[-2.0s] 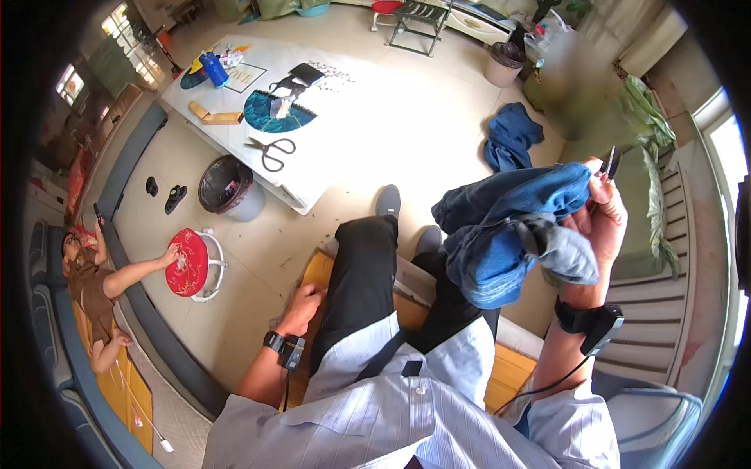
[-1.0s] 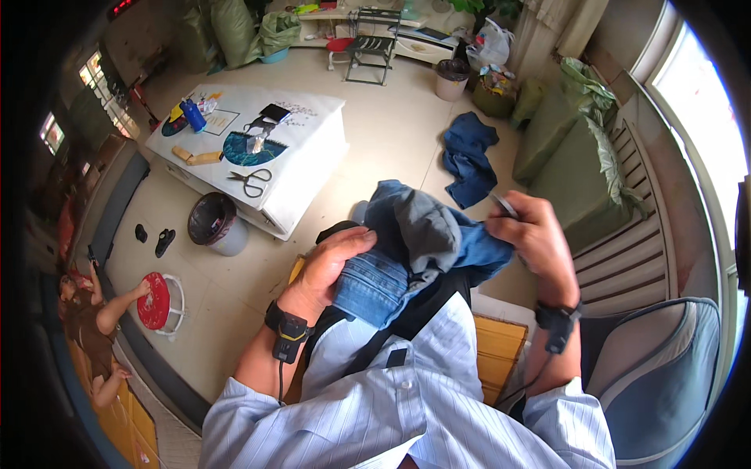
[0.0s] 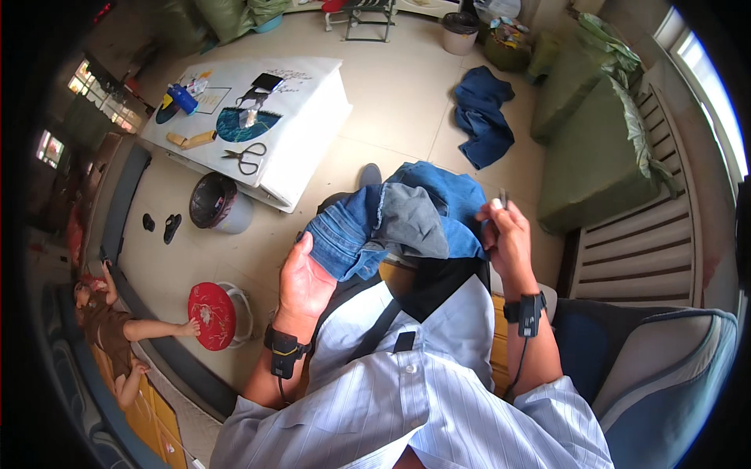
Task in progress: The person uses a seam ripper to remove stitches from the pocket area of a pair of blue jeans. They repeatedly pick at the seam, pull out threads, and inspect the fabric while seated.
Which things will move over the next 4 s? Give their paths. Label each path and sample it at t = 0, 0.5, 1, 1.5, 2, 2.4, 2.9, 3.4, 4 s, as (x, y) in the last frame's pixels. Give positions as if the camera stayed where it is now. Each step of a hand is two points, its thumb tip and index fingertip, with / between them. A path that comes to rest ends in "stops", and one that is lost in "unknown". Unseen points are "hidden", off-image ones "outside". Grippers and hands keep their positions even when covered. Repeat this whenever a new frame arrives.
blue jeans: (401, 218) (413, 216) (431, 225) (441, 219) (445, 219) (447, 219) (443, 216) stops
small black thread snips (seam ripper): (503, 200) (442, 267) (438, 256) (452, 273) (462, 272) (451, 287) (429, 286) (425, 290) (425, 275)
left hand: (307, 235)/(333, 221) (318, 236)/(338, 222) (362, 294)/(381, 289) (383, 254)/(374, 247) (412, 288)/(419, 284) (417, 286)/(430, 266) (420, 245)/(425, 220) (424, 243)/(428, 228) (414, 238)/(418, 230)
right hand: (494, 205)/(488, 209) (439, 266)/(439, 261) (409, 258)/(419, 253) (427, 278)/(424, 269) (435, 278)/(439, 272) (433, 292)/(434, 288) (406, 297)/(415, 292) (400, 302)/(408, 295) (401, 287)/(407, 284)

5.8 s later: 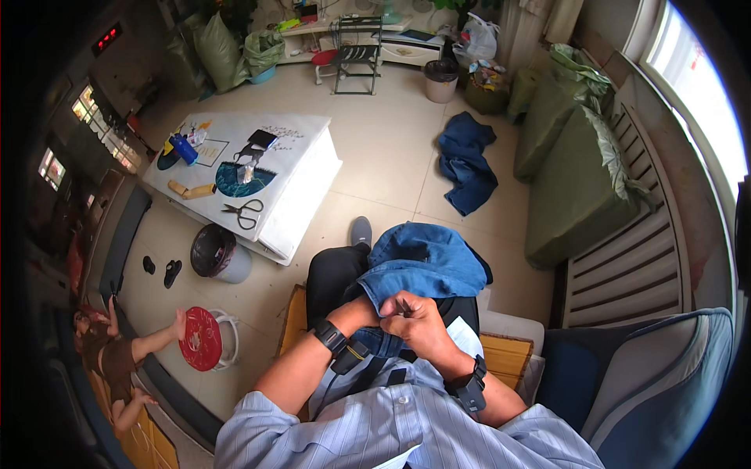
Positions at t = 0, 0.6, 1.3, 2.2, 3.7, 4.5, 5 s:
blue jeans: (422, 266) (423, 263) (421, 261) (406, 270) (396, 274) stops
small black thread snips (seam ripper): (402, 307) (406, 308) (431, 283) (455, 273) (463, 297) (403, 312) (400, 312)
left hand: (397, 318)/(404, 305) (394, 316)/(397, 301) (402, 302)/(406, 298) (367, 315)/(373, 298) (350, 303)/(361, 279) (366, 314)/(371, 283) (372, 306)/(373, 278)
right hand: (383, 323)/(386, 318) (383, 318)/(389, 312) (403, 297)/(410, 287) (433, 282)/(436, 274) (447, 316)/(443, 299) (409, 319)/(392, 326) (398, 324)/(397, 311)

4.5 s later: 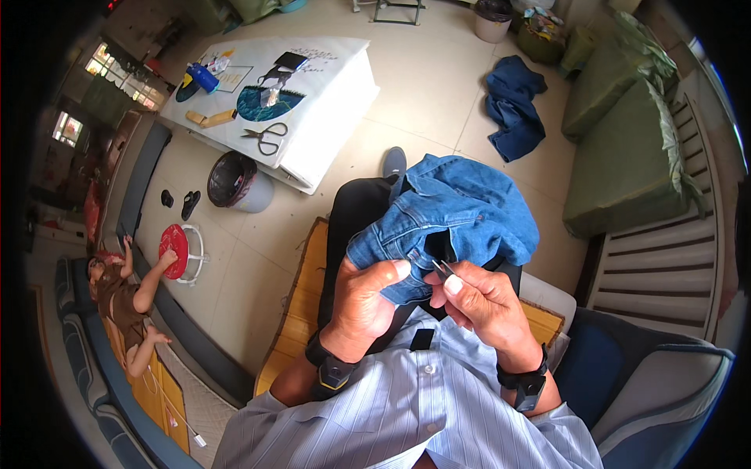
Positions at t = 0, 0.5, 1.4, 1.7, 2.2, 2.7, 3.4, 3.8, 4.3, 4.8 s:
blue jeans: (448, 220) (449, 219) (450, 220) (451, 220) (448, 224) (450, 221) (475, 224) (513, 175) (706, 199) (504, 214)
small black thread snips (seam ripper): (445, 271) (441, 270) (434, 266) (464, 260) (515, 247) (527, 256) (574, 224) (670, 175) hidden (646, 146)
right hand: (452, 282)/(429, 285) (437, 286)/(437, 268) (433, 283)/(445, 265) (460, 277)/(466, 265) (512, 257)/(518, 246) (509, 261)/(520, 240) (562, 217)/(561, 216) (648, 174)/(649, 170) unknown

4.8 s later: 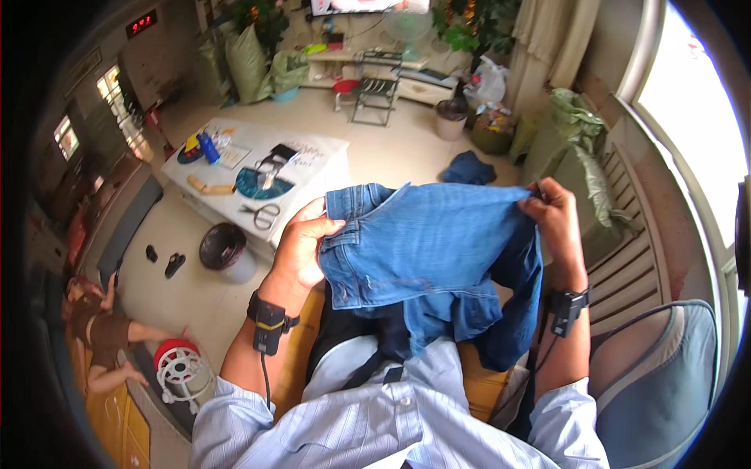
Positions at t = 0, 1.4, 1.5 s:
blue jeans: (437, 252) (405, 284) (405, 283)
small black thread snips (seam ripper): (536, 195) (487, 250) (486, 251)
left hand: (340, 223)/(356, 196) (329, 281)/(323, 258) (328, 279)/(322, 258)
right hand: (522, 201)/(527, 196) (473, 258)/(479, 257) (471, 257)/(477, 257)

